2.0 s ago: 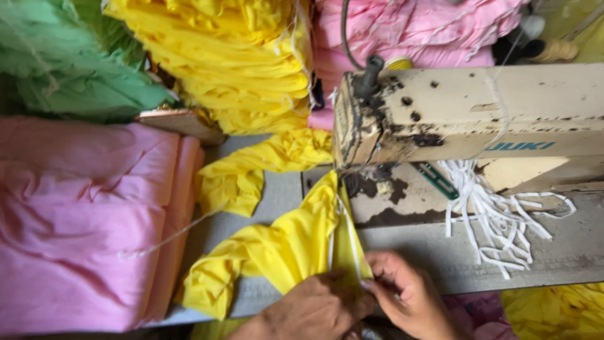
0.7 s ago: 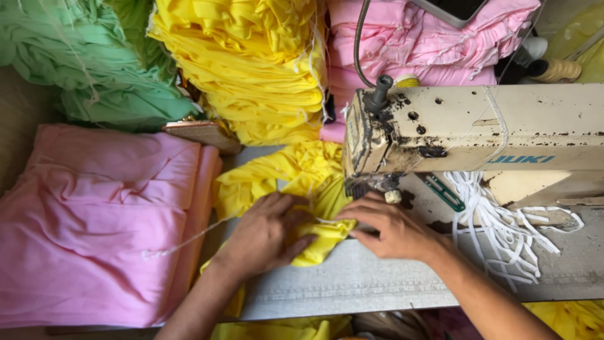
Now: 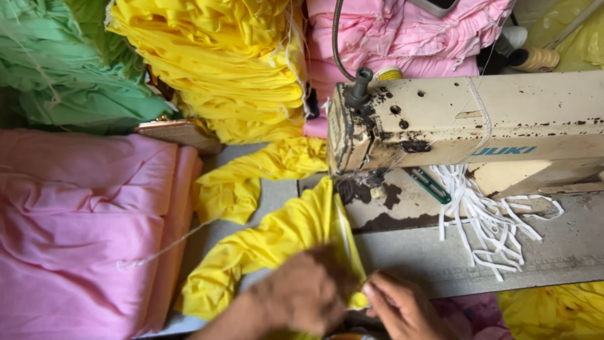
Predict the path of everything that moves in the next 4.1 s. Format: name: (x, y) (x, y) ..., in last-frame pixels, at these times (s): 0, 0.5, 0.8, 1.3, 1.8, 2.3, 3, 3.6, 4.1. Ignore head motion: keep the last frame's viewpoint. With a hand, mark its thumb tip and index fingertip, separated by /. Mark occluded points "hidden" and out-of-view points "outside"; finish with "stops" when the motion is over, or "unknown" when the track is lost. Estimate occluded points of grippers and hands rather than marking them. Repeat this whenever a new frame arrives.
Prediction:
yellow fabric garment: (278, 241) (271, 247) (271, 231) (289, 201) (273, 254) (266, 239) (274, 258) (274, 241) (247, 205)
white elastic strip: (343, 231) (338, 263) (334, 282) (329, 223) hidden hidden hidden hidden hidden
left hand: (350, 296)/(348, 291) (352, 295)/(312, 305) (332, 255)/(353, 243) (313, 231)/(309, 227) (353, 296)/(319, 310) (327, 245)/(346, 233) (336, 308)/(326, 315) (326, 267)/(348, 256) (321, 203)/(332, 200)
right hand: (364, 294)/(367, 304) (355, 312)/(347, 306) (352, 298)/(343, 293) (345, 222)/(339, 218) (351, 330)/(345, 314) (349, 305)/(350, 300) (346, 306)/(344, 293) (351, 313)/(344, 306) (334, 240)/(322, 234)

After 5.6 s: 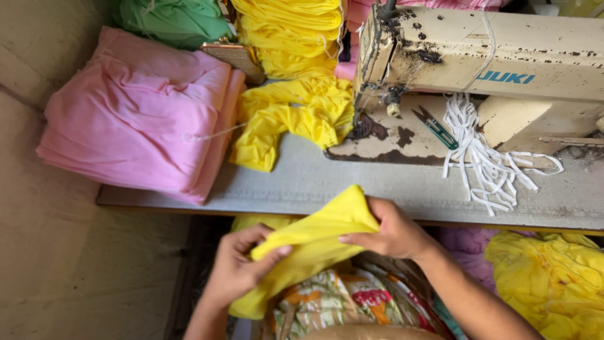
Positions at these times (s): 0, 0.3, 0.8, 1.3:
yellow fabric garment: (307, 244) (283, 207) (297, 161) (287, 158)
left hand: (288, 249)/(281, 251) (257, 150)/(253, 141) (357, 207)/(344, 195) (350, 200)/(353, 202)
right hand: (344, 242)/(340, 224) (345, 229)/(345, 224) (345, 194)/(346, 177) (348, 220)/(344, 176)

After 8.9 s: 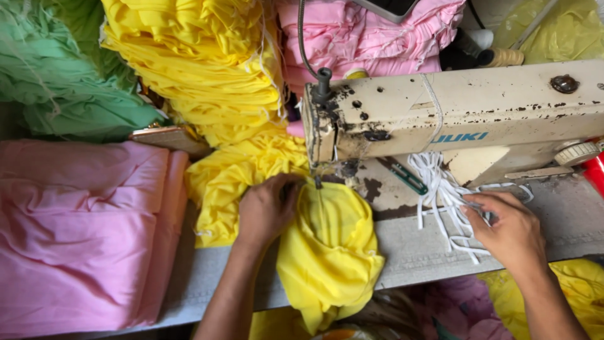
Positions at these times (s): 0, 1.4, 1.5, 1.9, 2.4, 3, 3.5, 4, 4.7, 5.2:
yellow fabric garment: (328, 253) (311, 242) (311, 242) (311, 242) (311, 242) (327, 247) (324, 239) (319, 236) (321, 235) (322, 232)
white elastic strip: hidden (280, 233) (280, 223) (320, 276) (306, 283) (316, 237) (316, 231) (315, 228) (319, 213) (333, 196)
left hand: (297, 188)/(298, 180) (178, 260)/(174, 257) (180, 251)/(183, 239) (298, 249)/(299, 226) (313, 247)/(317, 224) (318, 195)/(317, 192) (314, 198)/(312, 189) (314, 199)/(316, 185) (305, 197)/(315, 197) (322, 202)/(325, 182)
right hand: (466, 213)/(466, 198) (387, 216)/(383, 207) (390, 209)/(386, 202) (341, 244)/(334, 239) (318, 250)/(318, 241) (334, 202)/(334, 201) (319, 200)/(329, 195) (332, 202)/(328, 198) (342, 198)/(330, 198) (418, 189)/(420, 176)

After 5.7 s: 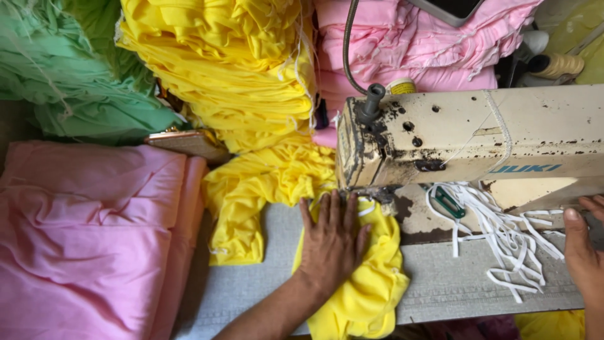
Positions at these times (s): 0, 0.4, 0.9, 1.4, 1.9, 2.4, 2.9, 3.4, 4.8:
yellow fabric garment: (363, 269) (367, 267) (327, 272) (314, 263) (316, 262) (315, 266) (313, 262) (267, 265) (273, 258)
white elastic strip: (366, 211) (368, 211) (350, 221) (346, 219) (347, 222) (345, 220) (330, 221) (287, 202) (339, 248)
green thread snips: (446, 201) (446, 201) (441, 191) (407, 196) (371, 202) (413, 204) (463, 206) stops
left hand: (372, 228)/(355, 193) (371, 230)/(356, 196) (345, 227)/(344, 214) (335, 224)/(347, 216) (343, 228)/(352, 218) (340, 230)/(354, 218) (313, 331)/(309, 300) (341, 238)/(338, 221) (330, 219)/(339, 207)
right hand: (568, 213)/(578, 201) (574, 220)/(568, 209) (431, 189)/(448, 190) (467, 189)/(480, 220) (370, 209)/(395, 210) (395, 212)/(408, 213) (367, 262)/(366, 253) (339, 339)/(344, 328) (362, 258)/(353, 255)

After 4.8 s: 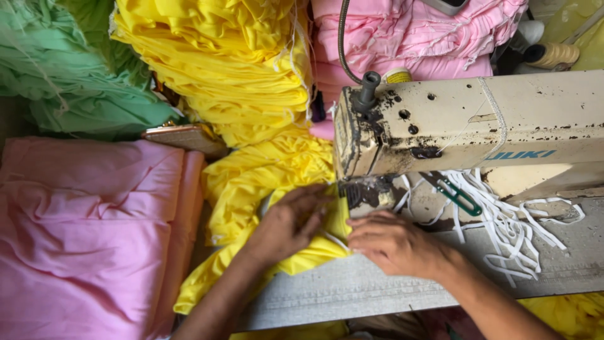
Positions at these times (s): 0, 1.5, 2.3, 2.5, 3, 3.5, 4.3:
yellow fabric garment: (269, 250) (279, 235) (280, 260) (270, 253) (259, 250) (289, 242) (296, 268)
white elastic strip: (335, 240) (327, 223) (335, 279) (338, 295) (332, 237) (346, 229) hidden
left hand: (325, 211)/(335, 200) (311, 243)/(293, 266) (371, 310)/(317, 323) (339, 269)/(355, 249) (325, 221)/(333, 212) (345, 310)/(339, 304) (363, 319)/(368, 315)
right hand: (358, 250)/(349, 247) (360, 313)/(362, 317) (361, 323)/(358, 319) (361, 315)/(354, 311) (354, 236)/(344, 235) (355, 269)/(351, 267) (373, 307)/(358, 299)

